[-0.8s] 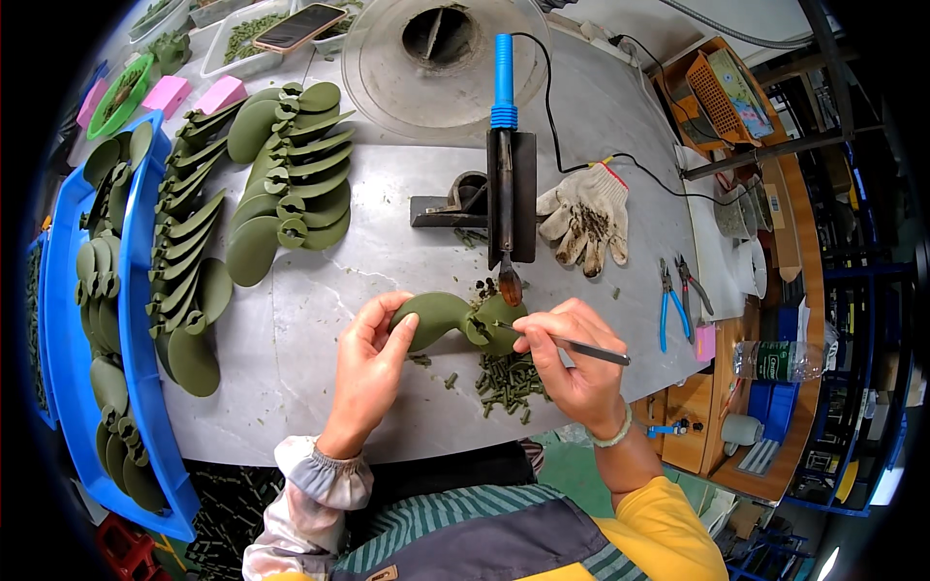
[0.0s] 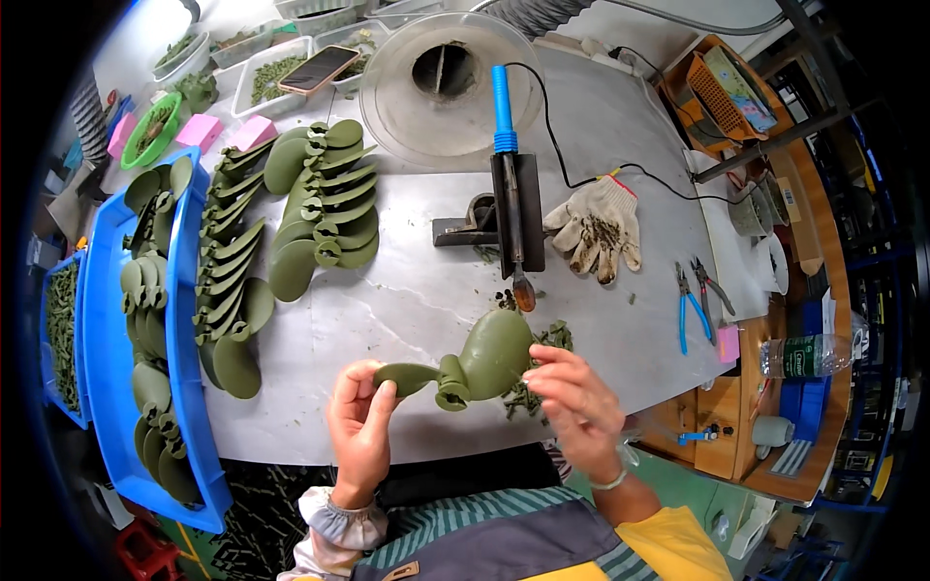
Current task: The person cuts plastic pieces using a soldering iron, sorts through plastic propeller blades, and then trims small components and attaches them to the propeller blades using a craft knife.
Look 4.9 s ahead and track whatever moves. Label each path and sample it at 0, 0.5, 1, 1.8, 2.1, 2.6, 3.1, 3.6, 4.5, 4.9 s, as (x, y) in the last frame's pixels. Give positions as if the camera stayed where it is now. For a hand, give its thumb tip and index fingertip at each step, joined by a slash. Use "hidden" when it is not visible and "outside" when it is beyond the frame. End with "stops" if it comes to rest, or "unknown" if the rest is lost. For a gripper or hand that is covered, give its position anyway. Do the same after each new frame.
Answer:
olive green two-blade propeller: (452, 379) (450, 385) (448, 387) (337, 298) (319, 264) stops
slim metal craft knife: (548, 379) (532, 403) (533, 406) (629, 408) (619, 357) (576, 357) (574, 396) (618, 381) (605, 414) (589, 411)
small green plastic piece: hidden hidden hidden hidden (574, 395) (547, 395) (518, 393) (542, 390) (490, 390) (489, 388)
left hand: (391, 387)/(384, 366) (380, 395)/(370, 375) (380, 400)/(371, 378) (290, 319)/(286, 305) (278, 286)/(265, 259) (392, 372)/(398, 343) (519, 408)/(517, 382) (539, 397)/(543, 378) (479, 399)/(485, 378) (474, 400)/(478, 379)
right hand: (539, 399)/(532, 381) (522, 418)/(513, 404) (520, 419)/(512, 412) (601, 384)/(590, 368) (603, 340)/(596, 328) (565, 342)/(577, 336) (533, 402)/(550, 394) (586, 375)/(596, 369) (580, 405)/(565, 389) (552, 404)/(544, 399)

